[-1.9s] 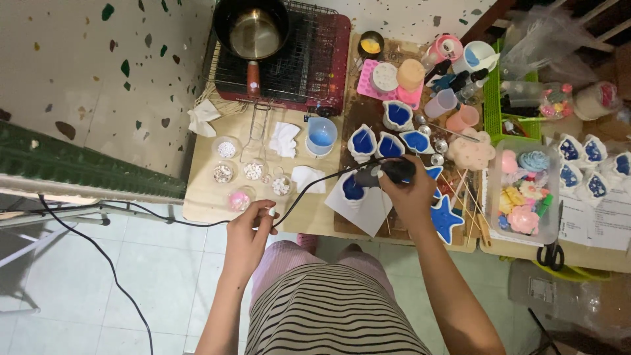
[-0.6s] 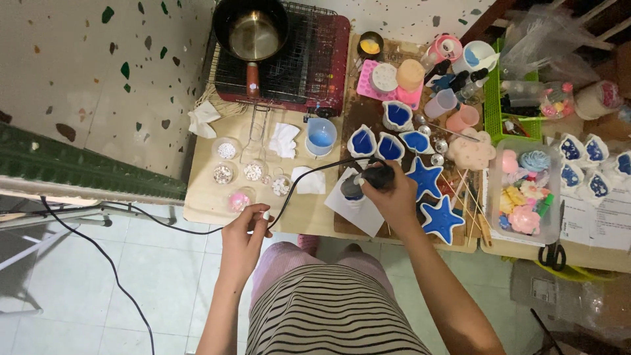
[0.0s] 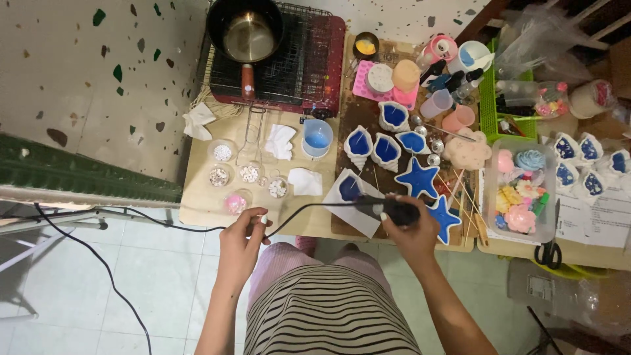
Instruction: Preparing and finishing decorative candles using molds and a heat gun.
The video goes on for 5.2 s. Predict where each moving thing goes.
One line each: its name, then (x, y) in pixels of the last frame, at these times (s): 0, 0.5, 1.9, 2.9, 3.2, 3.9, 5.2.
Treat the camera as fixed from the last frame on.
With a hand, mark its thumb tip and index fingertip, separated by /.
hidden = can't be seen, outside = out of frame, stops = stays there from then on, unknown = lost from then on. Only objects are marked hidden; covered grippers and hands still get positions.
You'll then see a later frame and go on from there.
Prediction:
black heat gun with red nozzle: (387, 209) (377, 231) (363, 221) (356, 231) (355, 223) (366, 221) (366, 217)
left hand: (260, 224)/(265, 213) (259, 237)/(266, 227) (266, 238)/(268, 230) (276, 200)/(273, 193) (277, 201)/(271, 194) (285, 197)/(281, 195) (315, 240)/(322, 226)
right hand: (383, 214)/(396, 198) (377, 249)/(392, 229) (360, 242)/(375, 220) (347, 261)/(365, 234) (344, 255)/(361, 226) (357, 246)/(376, 223) (354, 245)/(371, 225)

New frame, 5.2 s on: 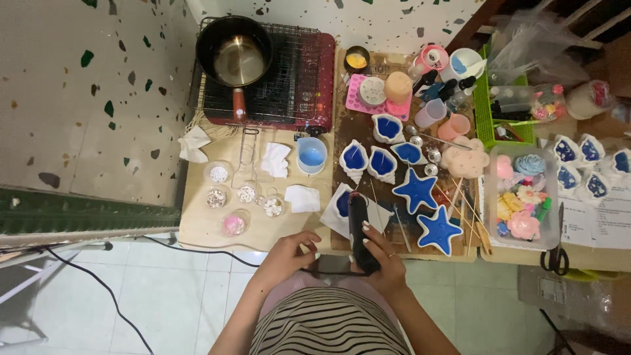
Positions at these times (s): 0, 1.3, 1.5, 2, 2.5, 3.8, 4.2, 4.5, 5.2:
black heat gun with red nozzle: (361, 233) (353, 253) (360, 250) (351, 251) (296, 253) (185, 199) (180, 211) stops
tiny white seashell decoration: hidden hidden hidden hidden hidden hidden hidden (264, 206) (284, 222)
left hand: (311, 257)/(317, 243) (307, 272)/(312, 253) (310, 273)/(316, 254) (329, 237)/(336, 253) (295, 269)/(293, 247) (199, 225)/(176, 218) (255, 229)/(260, 222) (263, 207)/(267, 203) (283, 221)/(284, 215)
right hand: (350, 261)/(365, 241) (346, 280)/(357, 262) (354, 275)/(364, 257) (346, 282)/(353, 260) (313, 322)/(309, 302) (271, 209)/(273, 207) (275, 206)/(275, 200) (269, 206)/(269, 202) (289, 223)/(286, 214)

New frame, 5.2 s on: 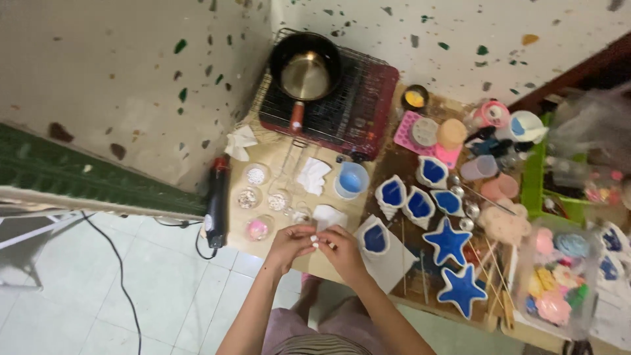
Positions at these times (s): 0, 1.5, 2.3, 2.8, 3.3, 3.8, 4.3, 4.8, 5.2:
tiny white seashell decoration: (314, 239) (371, 247) stops
left hand: (311, 236)/(313, 230) (334, 274)/(332, 266) (305, 224)/(297, 221) (270, 204)/(269, 195) (275, 203)/(276, 204) (277, 199)/(275, 199) (327, 249)/(329, 250) (366, 275)/(367, 272) (355, 262)/(355, 255)
right hand: (319, 241)/(318, 232) (373, 263)/(373, 252) (349, 286)/(347, 272) (368, 298)/(369, 285) (366, 300)/(367, 285) (366, 296)/(367, 282) (345, 267)/(347, 251) (373, 282)/(371, 278) (393, 260)/(394, 255)

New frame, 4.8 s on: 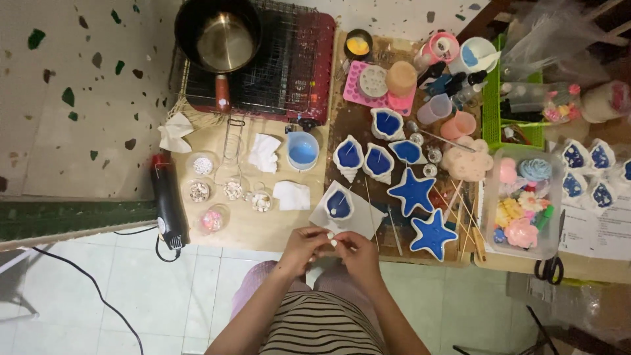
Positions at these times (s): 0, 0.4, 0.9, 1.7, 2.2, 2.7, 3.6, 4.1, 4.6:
left hand: (329, 237)/(331, 234) (317, 227)/(318, 220) (307, 235)/(308, 235) (334, 228)/(339, 231) (350, 192)/(350, 187) (334, 194)/(337, 193) (323, 211)/(326, 215) (317, 242)/(316, 248) (315, 238)/(319, 242)
right hand: (337, 243)/(335, 239) (356, 216)/(356, 211) (344, 216)/(346, 212) (341, 234)/(342, 228) (365, 210)/(363, 207) (344, 202)/(344, 196) (338, 217)/(339, 205) (323, 247)/(322, 238) (323, 241)/(322, 234)

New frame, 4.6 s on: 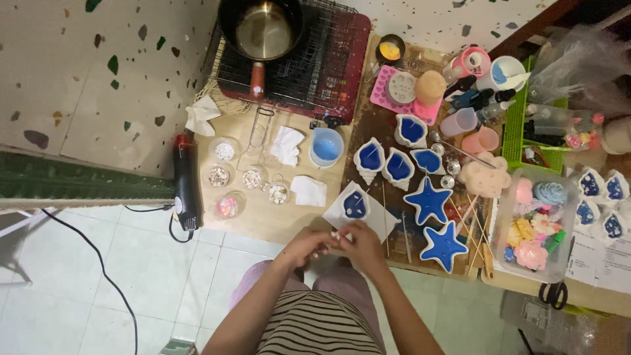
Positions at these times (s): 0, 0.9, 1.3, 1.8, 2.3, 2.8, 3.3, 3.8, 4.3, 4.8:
left hand: (332, 236)/(334, 241) (271, 241)/(278, 240) (210, 186)/(210, 180) (217, 172)/(221, 178) (242, 189)/(238, 187) (333, 247)/(331, 246) (263, 226)/(261, 224) (232, 237)/(222, 229) (236, 241)/(228, 234) (237, 224)/(214, 212)
right hand: (340, 239)/(339, 233) (354, 216)/(352, 207) (355, 244)/(355, 235) (380, 270)/(379, 259) (363, 258)/(363, 248) (339, 254)/(339, 244) (275, 209)/(276, 204) (242, 145)/(243, 149) (232, 146)/(234, 149) (231, 153)/(228, 153)

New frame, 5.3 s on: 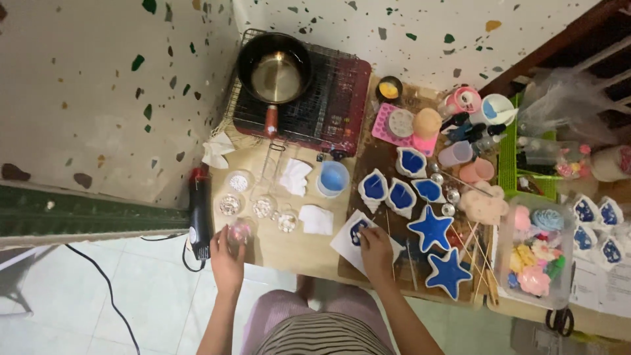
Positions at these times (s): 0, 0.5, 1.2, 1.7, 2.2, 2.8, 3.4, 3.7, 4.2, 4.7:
small clear cup of pink decorations: (240, 232) (243, 232) (262, 243) (283, 254) (320, 259) (325, 260) (320, 259) (318, 260) (318, 260) (325, 259)
left hand: (242, 243)/(227, 223) (240, 243)/(234, 234) (244, 246)/(240, 241) (263, 254)/(263, 252) (302, 258)/(301, 258) (305, 256)/(304, 257) (299, 258)/(298, 258) (298, 258)/(297, 259) (297, 259)/(297, 260) (305, 255)/(304, 255)
right hand: (361, 235)/(361, 229) (370, 238)/(378, 220) (363, 247)/(374, 226) (304, 268)/(302, 259) (323, 263)/(321, 255) (364, 242)/(363, 236) (361, 231)/(361, 225) (369, 233)/(369, 228) (371, 231)/(368, 224) (372, 231)/(369, 221)

